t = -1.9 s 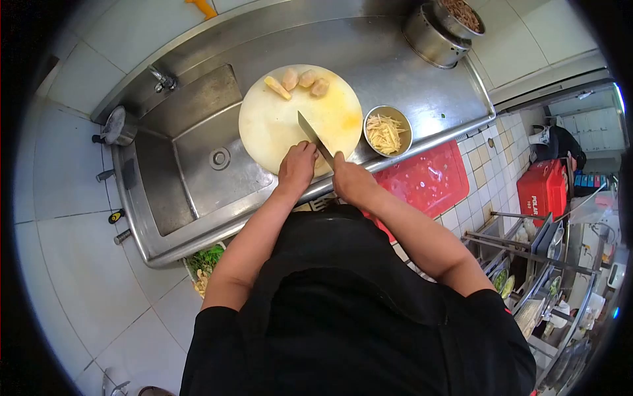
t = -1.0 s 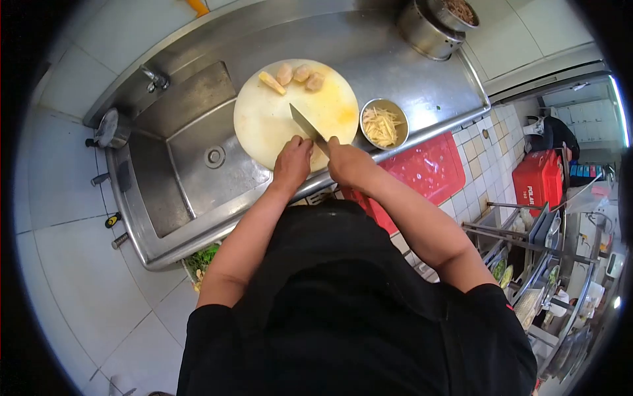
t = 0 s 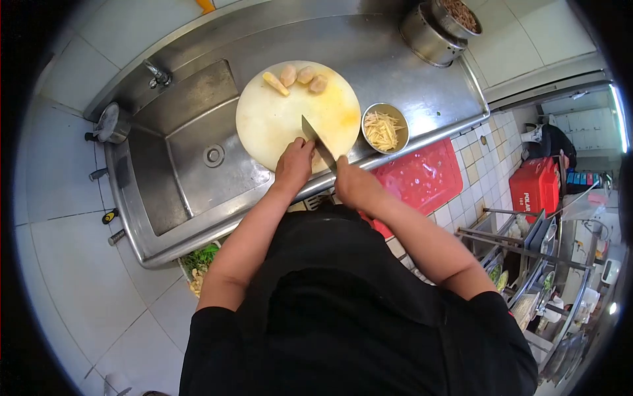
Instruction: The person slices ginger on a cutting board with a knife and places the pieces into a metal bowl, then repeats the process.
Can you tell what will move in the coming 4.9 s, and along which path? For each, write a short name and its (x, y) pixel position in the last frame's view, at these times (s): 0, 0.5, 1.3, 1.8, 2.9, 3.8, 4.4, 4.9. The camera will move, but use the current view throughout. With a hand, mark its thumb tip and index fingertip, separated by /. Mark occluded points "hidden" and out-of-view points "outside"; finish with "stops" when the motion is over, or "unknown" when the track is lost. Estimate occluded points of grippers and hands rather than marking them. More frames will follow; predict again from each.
steel cleaver: (321, 148) (320, 146) (318, 144) (311, 132) (312, 138) (312, 138) (315, 148) (308, 135)
right hand: (345, 178)/(346, 170) (343, 178)/(345, 170) (340, 174)/(343, 167) (335, 161)/(335, 152) (334, 170)/(336, 163) (334, 164)/(335, 157) (336, 179)/(338, 171) (332, 161)/(335, 152)

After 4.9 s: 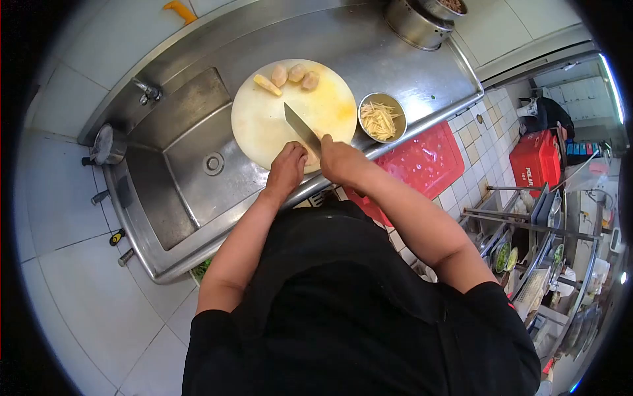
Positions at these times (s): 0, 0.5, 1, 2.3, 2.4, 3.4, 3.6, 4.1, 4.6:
steel cleaver: (306, 134) (309, 140) (315, 152) (306, 140) (302, 135) (306, 142) (311, 151) (315, 158) (305, 145)
right hand: (333, 157)/(334, 147) (336, 164)/(337, 158) (339, 181)/(341, 172) (333, 164)/(335, 156) (328, 159)/(331, 149) (335, 175)/(337, 165) (337, 176)/(339, 168) (339, 186)/(342, 178) (331, 174)/(333, 167)

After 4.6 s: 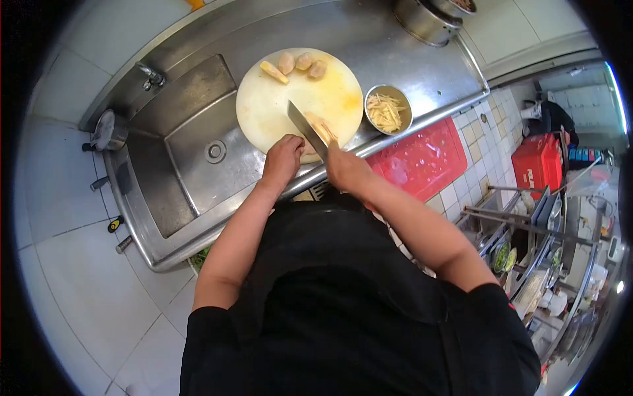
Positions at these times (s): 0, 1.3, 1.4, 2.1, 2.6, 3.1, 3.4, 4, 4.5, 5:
steel cleaver: (311, 134) (302, 125) (309, 136) (304, 127) (313, 144) (310, 143) (311, 146) (301, 133) (306, 140) (313, 149)
right hand: (335, 163)/(338, 157) (330, 151)/(330, 143) (336, 160)/(336, 154) (333, 150)/(333, 145) (339, 172)/(341, 166) (335, 172)/(338, 164) (336, 175)/(339, 167) (328, 159)/(330, 151) (332, 167)/(333, 161) (337, 181)/(340, 175)

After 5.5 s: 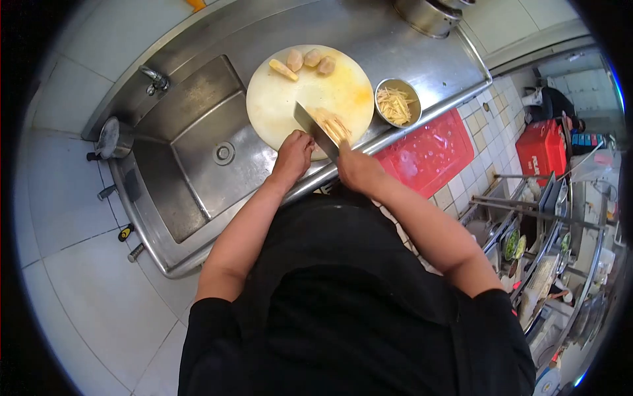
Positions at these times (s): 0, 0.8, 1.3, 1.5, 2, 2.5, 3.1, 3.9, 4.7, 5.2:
steel cleaver: (319, 135) (319, 135) (321, 135) (322, 141) (318, 131) (334, 129) (352, 153) (345, 142) (426, 115) (439, 123)
bunch of ginger strips: (331, 126) (331, 126) (331, 126) (331, 126) (331, 126) (331, 126) (336, 126) (335, 122) (409, 95) (401, 102)
left hand: (313, 148)/(313, 142) (311, 150)/(313, 145) (311, 148)/(311, 144) (312, 147)/(313, 142) (311, 145)/(312, 141) (302, 131)/(290, 107) (335, 121)/(316, 86) (348, 129)/(324, 106) (407, 92)/(403, 86) (387, 104)/(385, 97)
right hand: (344, 162)/(348, 153) (347, 164)/(347, 156) (346, 159)/(349, 155) (348, 171)/(349, 165) (344, 153)/(347, 147) (363, 156)/(367, 141) (382, 171)/(385, 158) (355, 153)/(354, 154) (433, 134)/(426, 137) (444, 141)/(439, 145)

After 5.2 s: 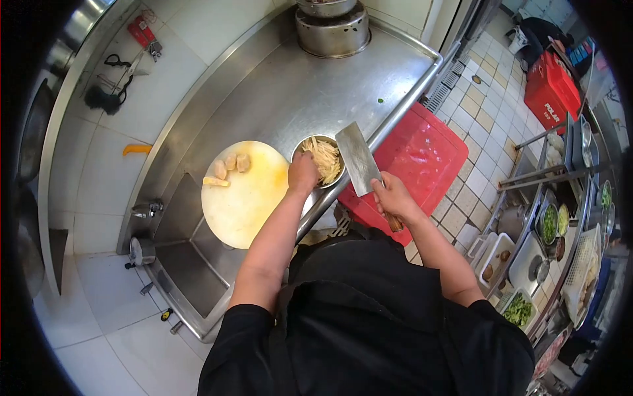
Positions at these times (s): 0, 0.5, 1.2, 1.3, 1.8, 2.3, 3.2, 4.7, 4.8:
steel cleaver: (361, 163) (379, 175) (317, 199) (299, 206) (269, 218) (265, 223) (251, 207) (255, 209) (256, 212)
peeled ginger chunk: (243, 162) (243, 162) (255, 202) (257, 209) (258, 221) stops
left hand: (315, 164)/(312, 157) (276, 155)/(272, 142) (262, 215)/(253, 194) (266, 219)/(254, 199) (268, 227)/(253, 216) stops
right hand: (374, 181)/(372, 186) (392, 193)/(393, 199) (338, 223)/(343, 219) (323, 228)/(327, 221) (299, 238)/(300, 231) (297, 250)/(298, 240) (279, 230)/(276, 222) (286, 235)/(283, 227) (288, 238)/(286, 229)

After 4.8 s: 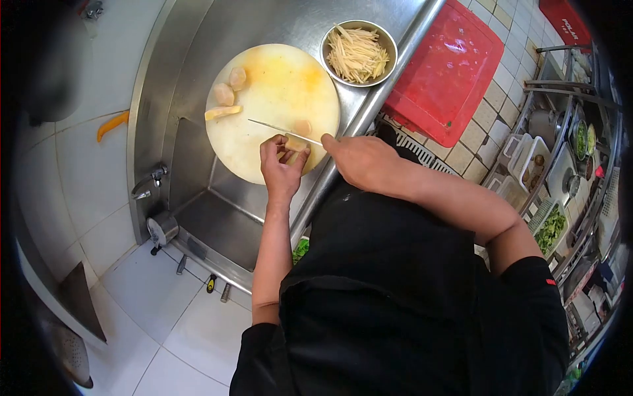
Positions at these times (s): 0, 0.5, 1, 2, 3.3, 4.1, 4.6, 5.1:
steel cleaver: (292, 135) (301, 144) (287, 130) (352, 115) (302, 134) (305, 133) (300, 131) (311, 134)
peeled ginger chunk: (296, 145) (296, 146) (298, 145) (258, 161) stops
stack of thin ginger slices: (302, 128) (302, 128) (302, 128) (301, 131) (306, 140) stops
left hand: (309, 151)/(288, 138) (309, 150)/(287, 138) (309, 151)/(287, 139) (305, 135)/(306, 121) (309, 144)/(304, 139) (309, 143)/(303, 138) stops
right hand: (345, 159)/(339, 148) (358, 170)/(353, 159) (332, 150)/(327, 141) (386, 136)/(386, 125) (351, 140)/(348, 131) (352, 143)/(348, 134) (345, 139)/(343, 131) (353, 143)/(351, 135)

